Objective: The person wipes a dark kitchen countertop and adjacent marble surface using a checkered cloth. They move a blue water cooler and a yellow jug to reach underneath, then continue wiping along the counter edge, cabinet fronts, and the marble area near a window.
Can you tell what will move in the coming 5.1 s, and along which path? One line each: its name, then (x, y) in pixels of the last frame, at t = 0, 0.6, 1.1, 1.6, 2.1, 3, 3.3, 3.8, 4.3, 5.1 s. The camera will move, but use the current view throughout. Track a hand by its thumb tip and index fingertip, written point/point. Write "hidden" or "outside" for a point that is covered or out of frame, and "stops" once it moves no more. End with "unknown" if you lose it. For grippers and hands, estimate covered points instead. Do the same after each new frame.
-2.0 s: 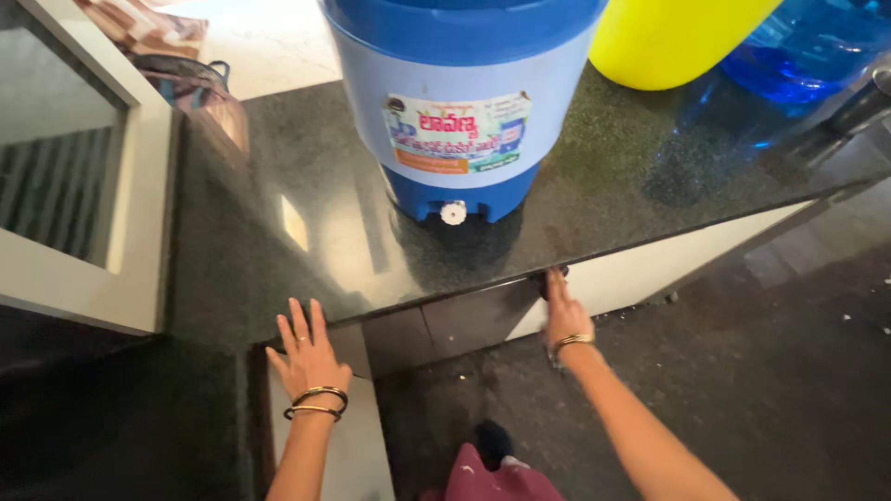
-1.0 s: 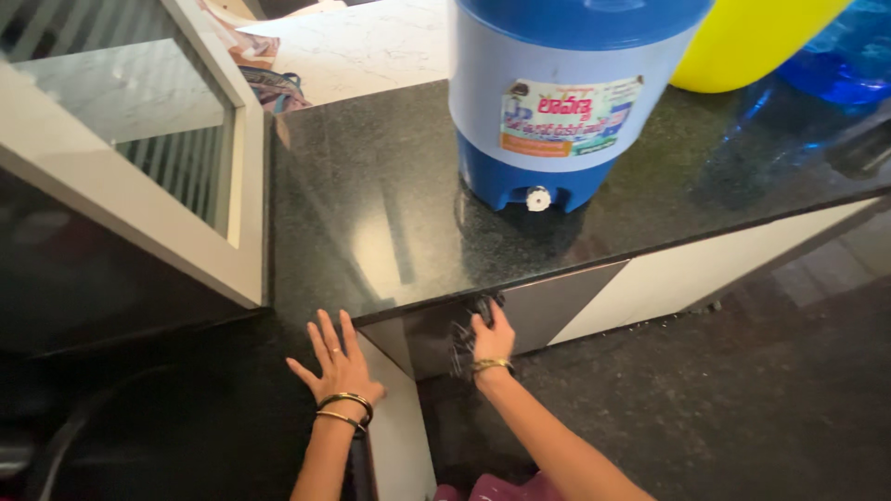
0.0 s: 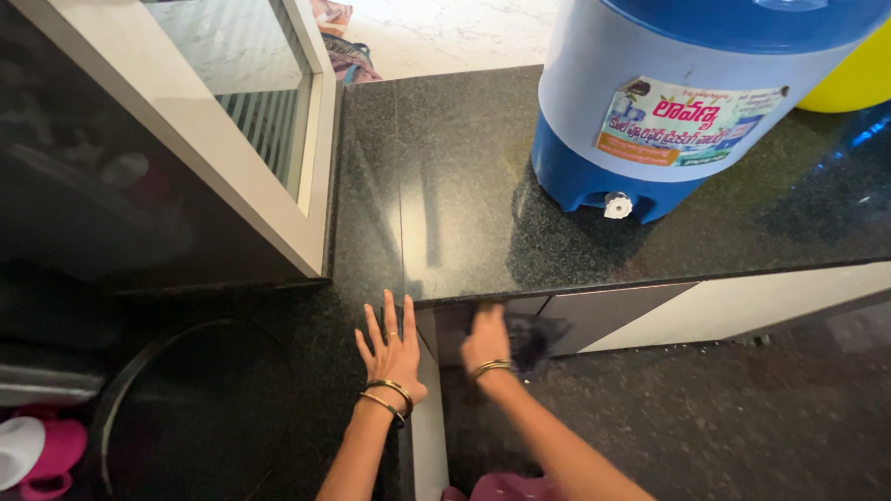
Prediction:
dark checkered cloth: (526, 341) (422, 333) (443, 359) (433, 455) (412, 321) outside outside outside (413, 404) outside
left hand: (410, 390)/(403, 296) (409, 389)/(393, 305) (408, 477)/(393, 423) (406, 472)/(382, 436) (407, 471)/(394, 432) outside outside outside outside outside
right hand: (473, 336)/(481, 309) (431, 365)/(408, 323) (454, 324)/(444, 311) (439, 467)/(433, 439) (412, 337)/(399, 310) outside outside outside (403, 384)/(396, 346) outside

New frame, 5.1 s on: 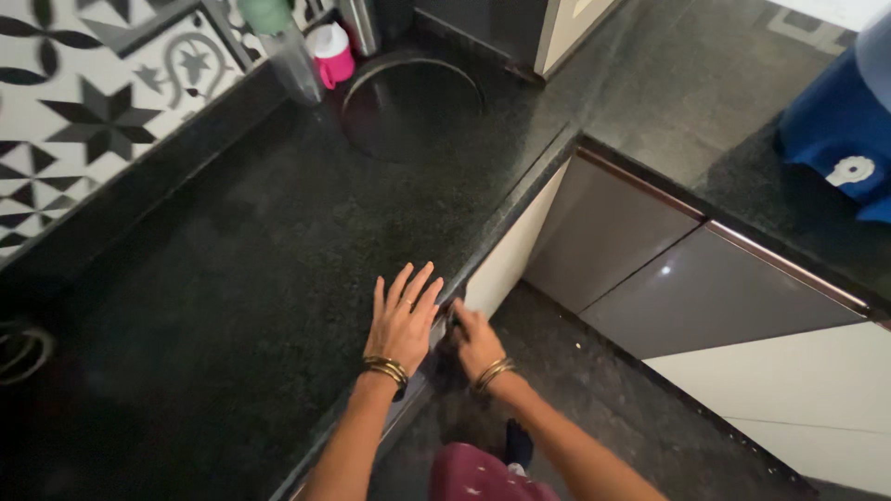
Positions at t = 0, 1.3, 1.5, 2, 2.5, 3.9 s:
dark checkered cloth: (448, 338) outside (334, 477) outside (349, 476) outside
left hand: (437, 306)/(439, 279) outside outside outside outside outside
right hand: (457, 329)/(456, 300) (370, 454)/(355, 411) outside/(312, 459) outside (379, 416)/(370, 426) outside

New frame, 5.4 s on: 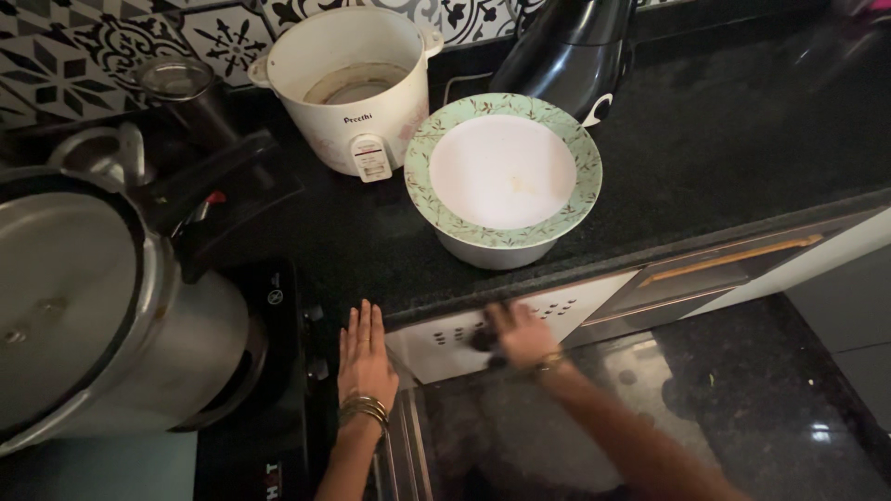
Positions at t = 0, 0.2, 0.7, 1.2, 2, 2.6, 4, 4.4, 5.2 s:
dark checkered cloth: (489, 334) (576, 319) (565, 320) (375, 323) (410, 336) (604, 327) outside outside outside
left hand: (385, 365)/(371, 303) (389, 364)/(360, 306) (375, 354)/(365, 304) (364, 340)/(347, 295) (374, 347)/(368, 312) (374, 349)/(365, 316) outside outside outside
right hand: (512, 340)/(498, 302) (581, 317)/(584, 281) (595, 280)/(592, 250) (378, 341)/(359, 314) (424, 356)/(405, 335) (628, 304)/(616, 277) outside outside outside

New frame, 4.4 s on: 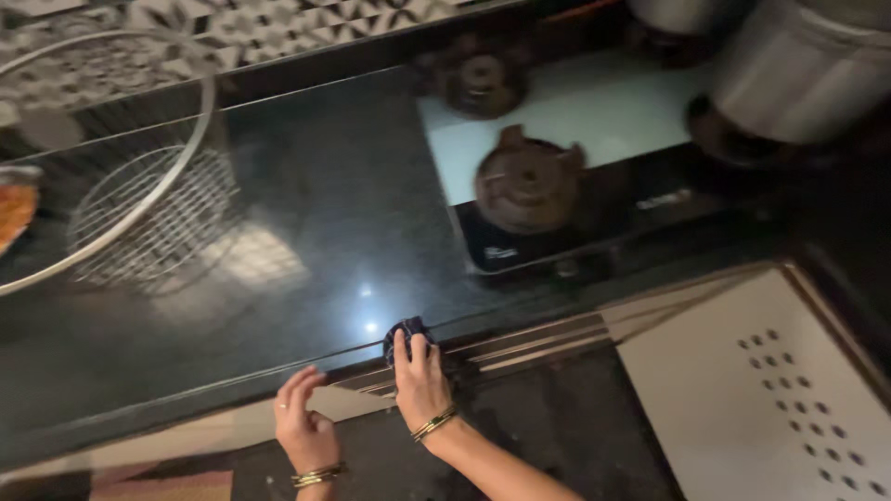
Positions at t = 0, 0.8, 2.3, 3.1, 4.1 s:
dark checkered cloth: (409, 341) (512, 370) (576, 377) (424, 417) (471, 399)
left hand: (311, 421)/(321, 375) (322, 426)/(342, 405) (454, 355)/(456, 322) (344, 419)/(344, 358) (308, 414)/(324, 361)
right hand: (407, 375)/(400, 332) (538, 354)/(525, 338) (618, 332)/(595, 303) (455, 371)/(450, 348) (509, 367)/(493, 330)

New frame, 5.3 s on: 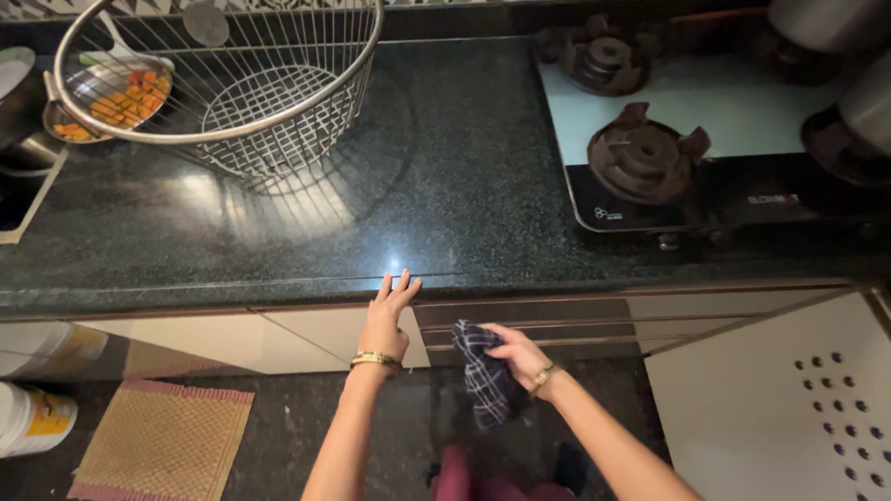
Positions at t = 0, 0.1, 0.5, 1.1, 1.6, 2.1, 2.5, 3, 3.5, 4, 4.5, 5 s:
dark checkered cloth: (483, 372) (489, 376) (532, 392) (619, 408) (738, 397) (714, 339) (675, 339) (527, 349) (443, 346) (454, 402) (477, 411) (442, 355)
left hand: (391, 333)/(419, 283) (407, 334)/(431, 293) (519, 377)/(518, 368) (607, 406)/(602, 393) (635, 416)/(633, 389) (573, 394)/(567, 367) (542, 385)/(534, 365) (499, 405)/(491, 391) (477, 409)/(469, 396) (466, 421)/(438, 406) (484, 421)/(474, 408) (468, 417)/(445, 397)
right hand: (487, 355)/(470, 332) (502, 356)/(486, 334) (553, 374)/(540, 352) (708, 425)/(679, 403) (788, 376)/(752, 373) (755, 330)/(767, 321) (641, 339)/(652, 331) (537, 347)/(535, 334) (446, 343)/(442, 335) (478, 388)/(470, 392) (483, 410)/(477, 394) (457, 363)/(439, 354)

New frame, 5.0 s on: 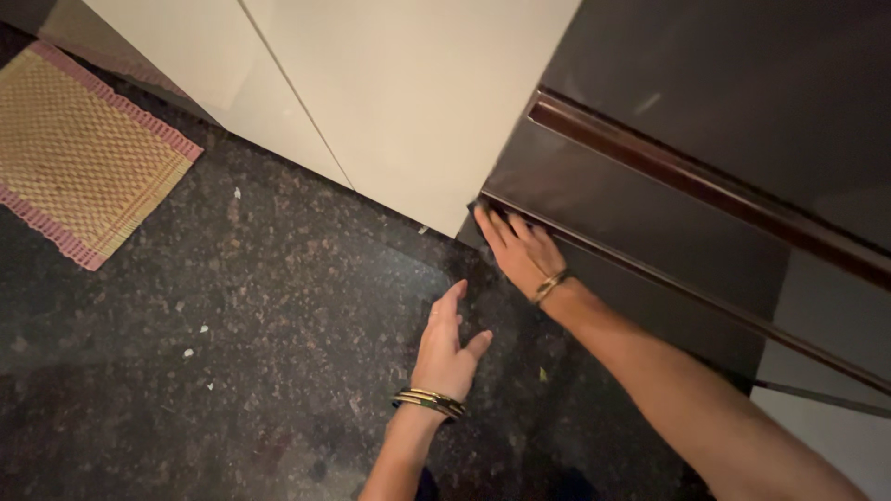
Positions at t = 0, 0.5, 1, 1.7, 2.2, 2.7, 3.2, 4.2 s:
dark checkered cloth: (487, 216) (562, 289) (866, 413) (833, 461) (642, 490) (615, 491) (509, 497) (464, 12)
left hand: (487, 338)/(461, 284) (549, 365)/(535, 306) (704, 422)/(724, 359) (721, 430)/(740, 372) outside/(743, 437) outside unknown
right hand: (505, 243)/(484, 209) (590, 287)/(583, 249) (837, 421)/(824, 370) (879, 459)/outside outside/(714, 470) outside/(463, 476) (721, 283)/(609, 251) (394, 31)/outside

